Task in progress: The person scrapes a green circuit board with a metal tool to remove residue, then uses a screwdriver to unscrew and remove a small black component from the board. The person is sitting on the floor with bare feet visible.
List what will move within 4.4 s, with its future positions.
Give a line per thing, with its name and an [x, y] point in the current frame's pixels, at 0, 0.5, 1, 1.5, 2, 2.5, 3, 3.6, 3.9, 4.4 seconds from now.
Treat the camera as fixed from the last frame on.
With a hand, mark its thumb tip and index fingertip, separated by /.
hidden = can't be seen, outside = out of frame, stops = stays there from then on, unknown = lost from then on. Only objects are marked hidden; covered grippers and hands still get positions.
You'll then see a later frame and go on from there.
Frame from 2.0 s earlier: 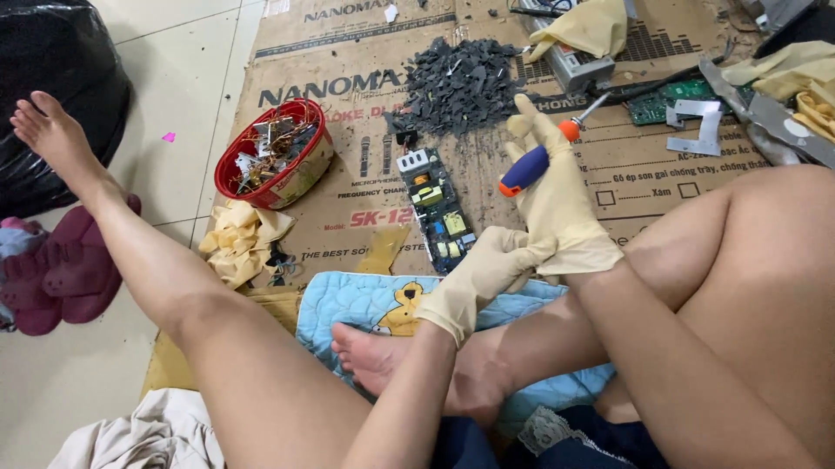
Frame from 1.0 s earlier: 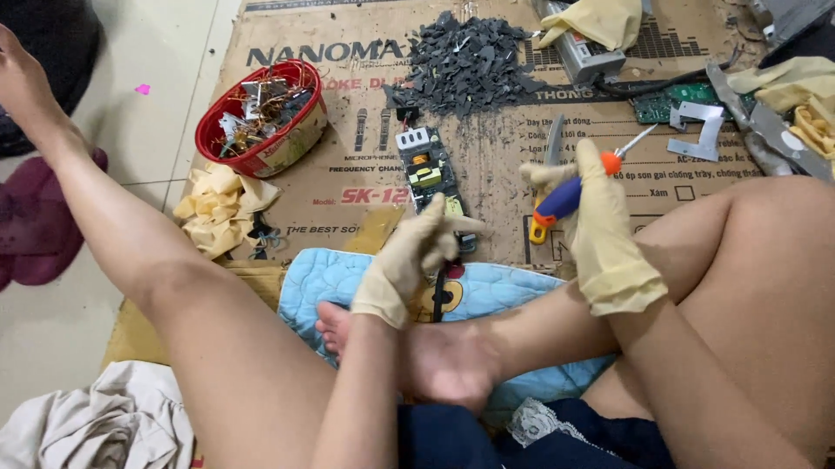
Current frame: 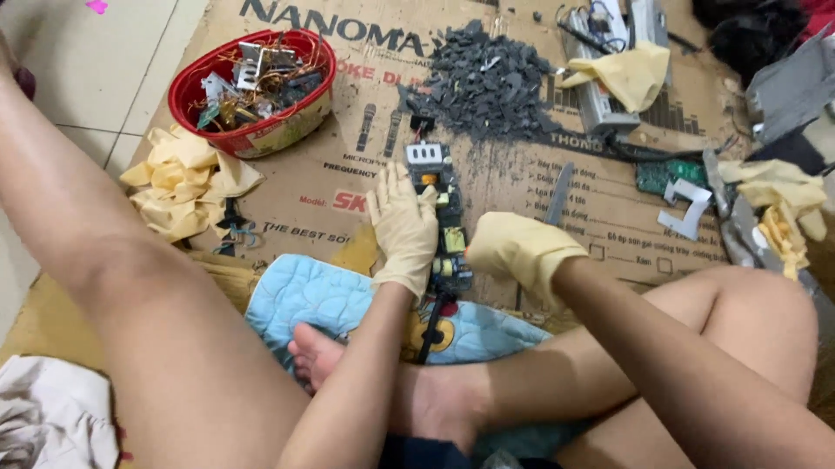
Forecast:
screwdriver with blue and orange handle: [486, 277] [474, 277] [475, 286] [468, 273] [460, 259] [462, 270] [465, 280] [468, 289] stops
left hand: [428, 193]/[399, 163] [424, 194]/[398, 167] [422, 197]/[397, 168] [424, 197]/[400, 164] [428, 192]/[414, 151] [425, 196]/[424, 160] [423, 195]/[420, 156] [430, 198]/[428, 161] [470, 260]/[450, 228] [467, 249]/[451, 240]
right hand: [476, 260]/[490, 264] [455, 292]/[476, 306] [458, 296]/[477, 316] [461, 266]/[480, 254] [462, 264]/[476, 264] [465, 271]/[468, 287] [461, 283]/[466, 295] [466, 295]/[475, 305] [462, 294]/[471, 301] [461, 292]/[467, 295]

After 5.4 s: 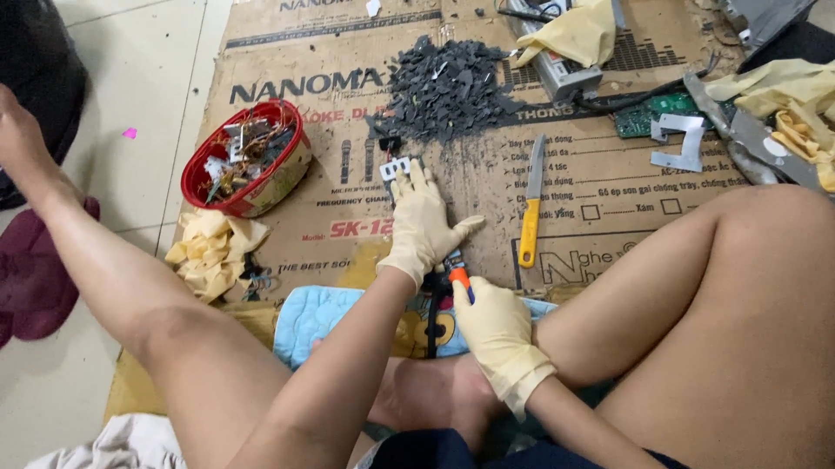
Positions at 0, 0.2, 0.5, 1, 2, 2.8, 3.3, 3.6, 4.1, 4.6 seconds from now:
screwdriver with blue and orange handle: [459, 279] [458, 278] [458, 280] [458, 278] [461, 247] stops
small yellow-green transformer: [433, 228] [432, 227] [430, 225] [431, 219] [435, 287] [461, 287] [304, 263] [306, 263] [314, 262] [348, 245]
long power supply circuit board: [425, 221] [432, 234] [424, 230] [419, 218] [404, 233] stops
left hand: [487, 225]/[425, 170] [463, 195]/[428, 176] [424, 177]/[422, 171] [441, 223]/[428, 203] [457, 290]/[443, 253] [482, 291]/[464, 264] [314, 265]/[303, 263] [316, 258]/[306, 259] [326, 255]/[315, 256] [372, 239]/[355, 228]
right hand: [454, 281]/[469, 289] [454, 282]/[469, 293] [455, 284]/[467, 293] [454, 281]/[465, 286] [443, 299]/[436, 277] [473, 269]/[471, 267] [472, 234]/[478, 231] [371, 328]/[375, 337] [373, 317]/[372, 306] [499, 226]/[492, 227]

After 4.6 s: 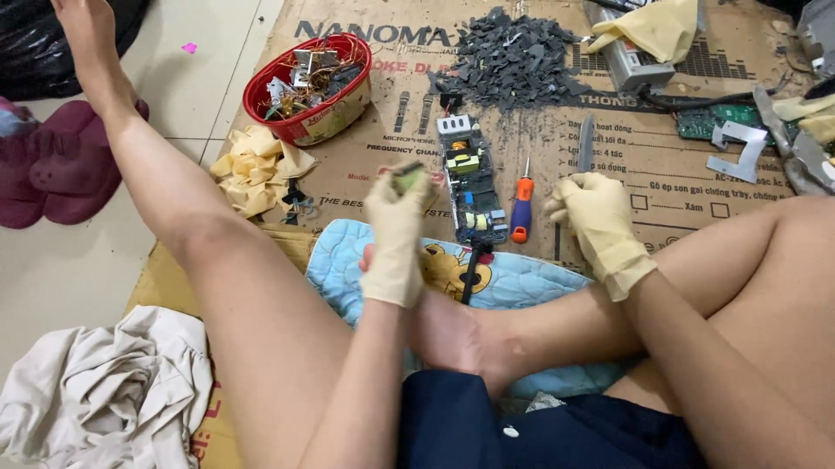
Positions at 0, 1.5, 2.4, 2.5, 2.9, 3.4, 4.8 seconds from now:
knife with yellow handle: [584, 163] [499, 209] [500, 206] [501, 207] [502, 210] [502, 208] [532, 220]
small yellow-green transformer: [410, 177] [494, 204] [491, 203] [492, 204] [494, 202] [493, 200] [483, 207]
left hand: [437, 174]/[420, 163] [492, 199]/[486, 187] [493, 202]/[489, 189] [493, 201]/[491, 190] [494, 200]/[491, 186] [493, 201]/[487, 185] [473, 192]/[483, 189]
right hand: [560, 190]/[550, 191] [505, 220]/[502, 198] [503, 215]/[505, 195] [498, 214]/[503, 192] [508, 213]/[508, 196] [507, 214]/[508, 198] [524, 199]/[521, 176]

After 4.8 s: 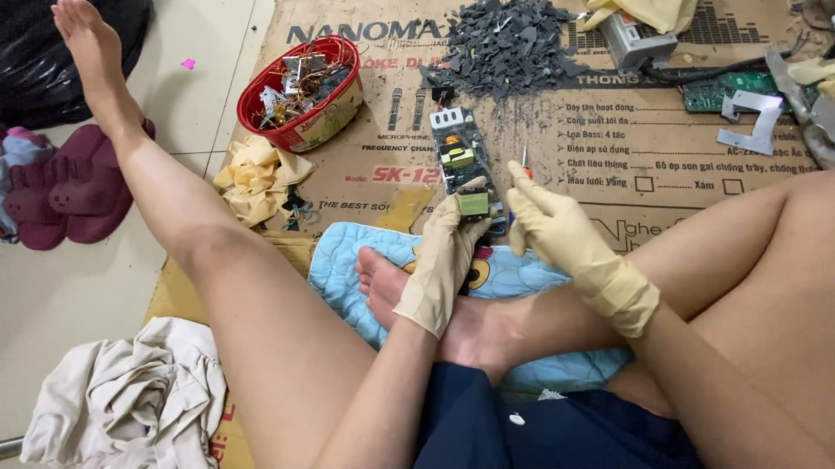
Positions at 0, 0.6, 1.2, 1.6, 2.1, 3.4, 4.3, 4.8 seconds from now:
knife with yellow handle: [519, 215] [486, 205] [487, 203] [488, 203] [481, 200] [519, 205] [523, 206] [509, 203]
small yellow-green transformer: [474, 203] [485, 195] [485, 195] [485, 195] [482, 193] [475, 205] [455, 198] [455, 200]
left hand: [462, 189]/[474, 185] [479, 194]/[481, 172] [478, 196]/[480, 174] [478, 195]/[479, 173] [473, 197]/[476, 178] [473, 197]/[476, 188] [433, 186]/[487, 188] [429, 187]/[485, 184]
right hand: [510, 194]/[509, 169] [490, 208]/[495, 187] [491, 206]/[491, 190] [495, 203]/[491, 189] [484, 206]/[490, 180] [518, 171]/[503, 194] [516, 175]/[499, 175] [505, 186]/[488, 185]

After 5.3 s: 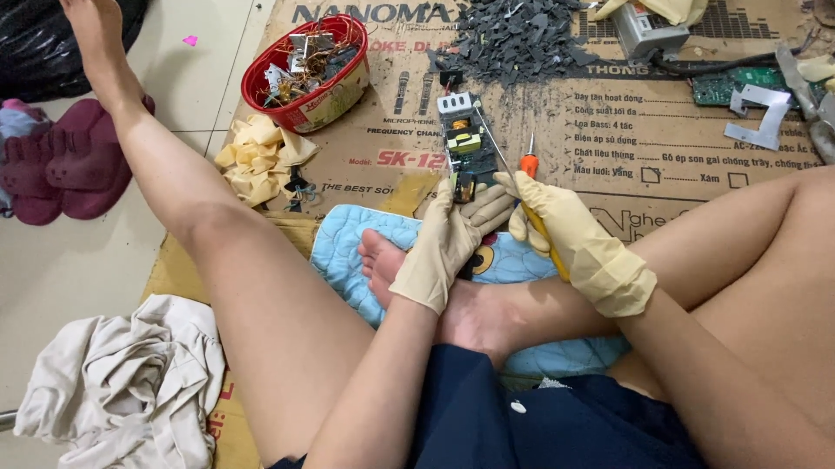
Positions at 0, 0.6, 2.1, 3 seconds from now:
knife with yellow handle: [517, 186] [472, 208] [476, 193] [528, 157]
small yellow-green transformer: [465, 190] [469, 191] [475, 183] [516, 179]
left hand: [449, 175]/[489, 179] [458, 178]/[485, 186] [470, 173]/[504, 183] [502, 149]/[523, 160]
right hand: [517, 171]/[496, 180] [482, 214]/[486, 171] [486, 205]/[488, 175] [535, 170]/[542, 141]

